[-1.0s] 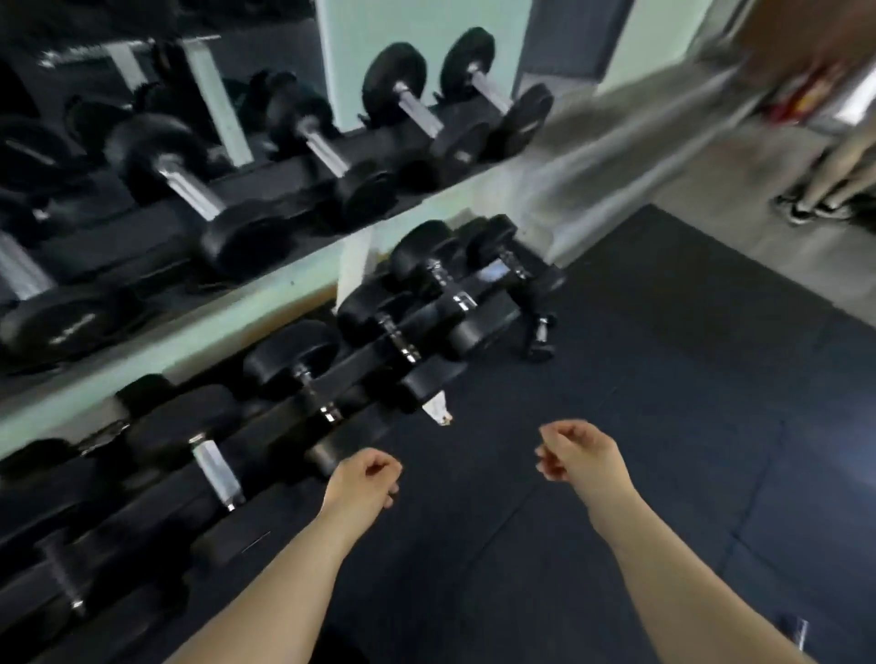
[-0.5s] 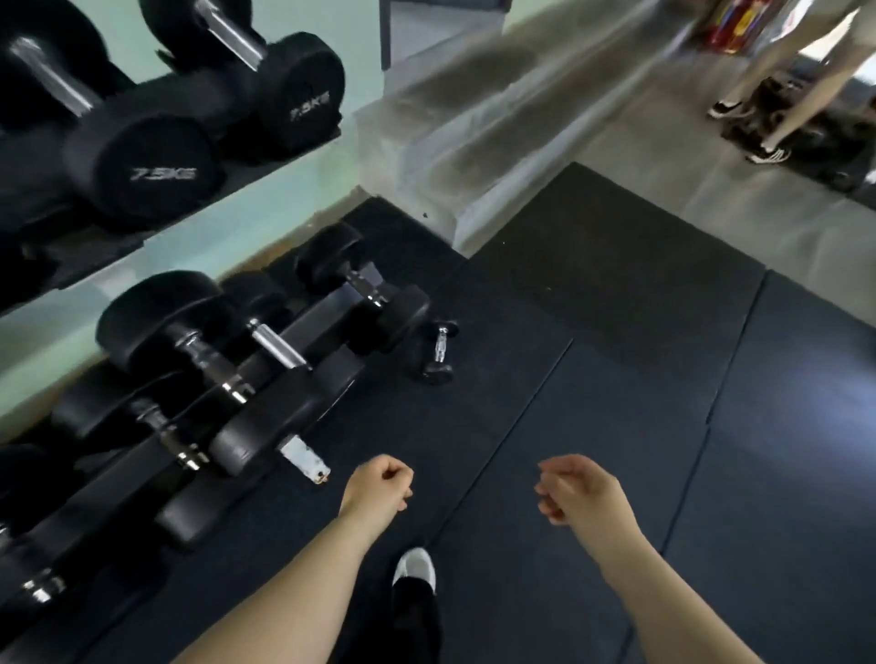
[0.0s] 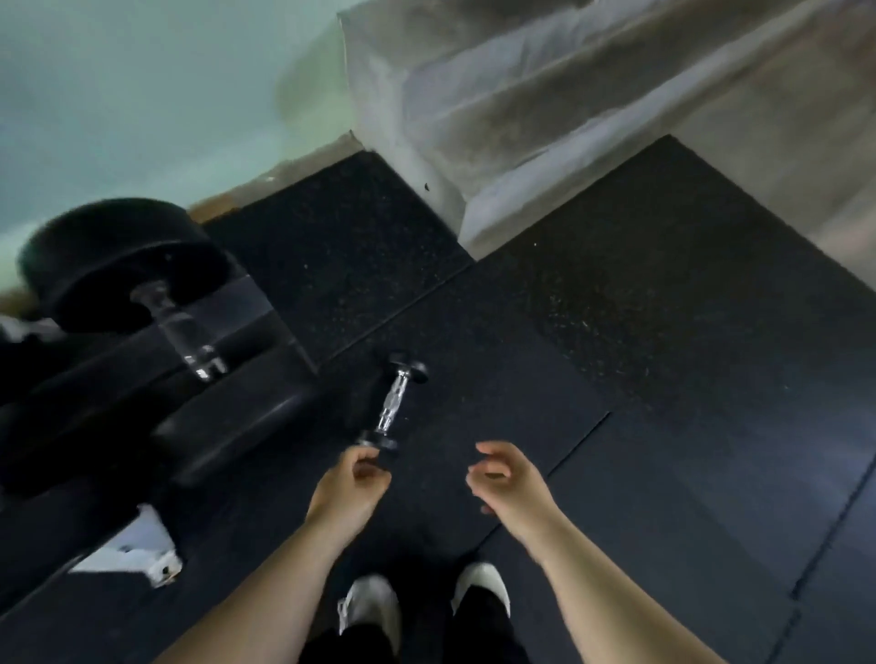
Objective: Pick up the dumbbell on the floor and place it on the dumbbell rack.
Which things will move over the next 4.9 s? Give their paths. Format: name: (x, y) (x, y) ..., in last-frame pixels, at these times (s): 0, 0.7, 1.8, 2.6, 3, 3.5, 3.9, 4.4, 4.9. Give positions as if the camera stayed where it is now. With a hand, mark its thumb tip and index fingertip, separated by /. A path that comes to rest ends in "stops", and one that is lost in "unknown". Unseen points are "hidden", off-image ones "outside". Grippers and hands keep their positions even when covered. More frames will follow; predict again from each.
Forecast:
small black dumbbell with contoured chrome handle: (393, 403) (395, 402) (186, 491) hidden hidden hidden hidden hidden hidden
left hand: (388, 470)/(387, 454) (391, 427)/(382, 406) (320, 604)/(239, 530) unknown
right hand: (466, 469)/(469, 441) (385, 400)/(401, 379) (100, 525)/(104, 384) unknown

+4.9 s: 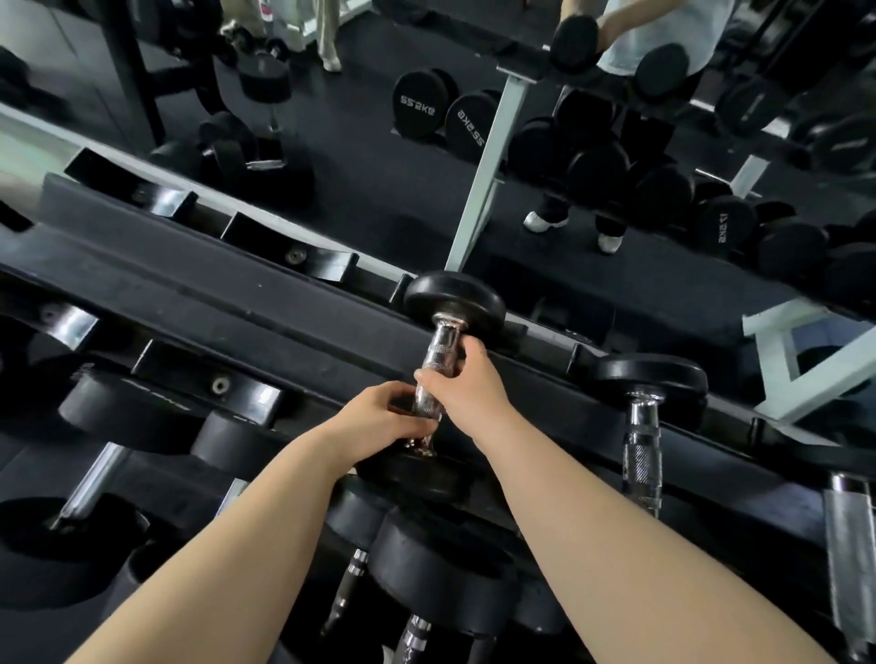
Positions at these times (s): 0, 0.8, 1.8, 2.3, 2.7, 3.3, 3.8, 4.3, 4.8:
small black dumbbell with contoured chrome handle: (642, 456) (642, 456) (661, 481) (636, 476) (656, 484) (656, 484) (656, 484) hidden hidden
left hand: (438, 428)/(434, 405) (420, 439)/(424, 408) (684, 438)/(703, 444) (666, 420)/(633, 399) (872, 541)/(813, 492) outside/(835, 484) outside outside outside
right hand: (413, 370)/(446, 335) (410, 374)/(444, 343) (668, 531)/(663, 482) (776, 541)/(765, 501) outside/(868, 574) outside/(857, 580) outside outside outside

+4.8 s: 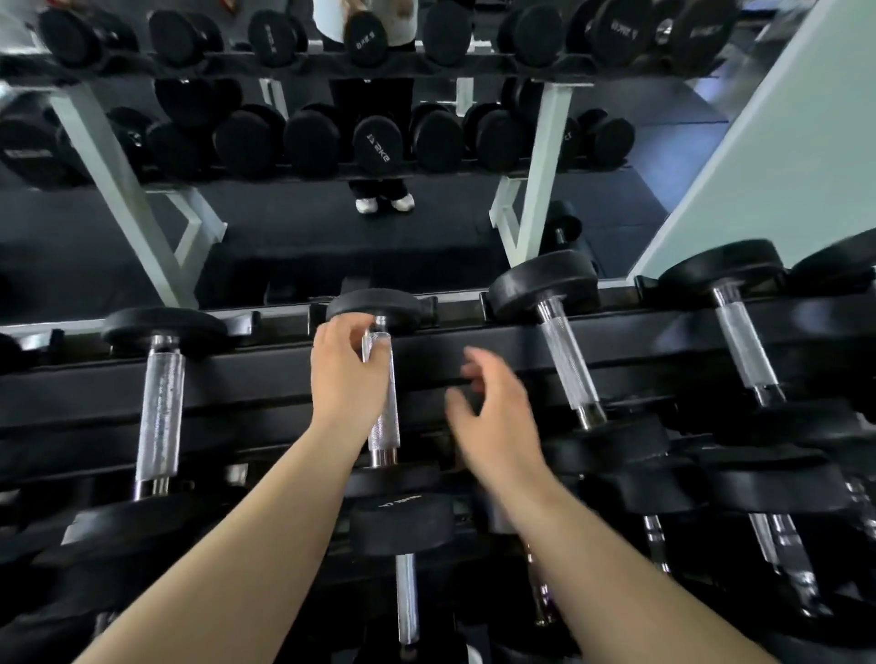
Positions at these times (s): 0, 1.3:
small black dumbbell with straight silver handle: (382, 394) (284, 353)
left hand: (380, 333)/(369, 313) (570, 334)/(550, 318)
right hand: (448, 387)/(461, 345) (569, 398)/(567, 396)

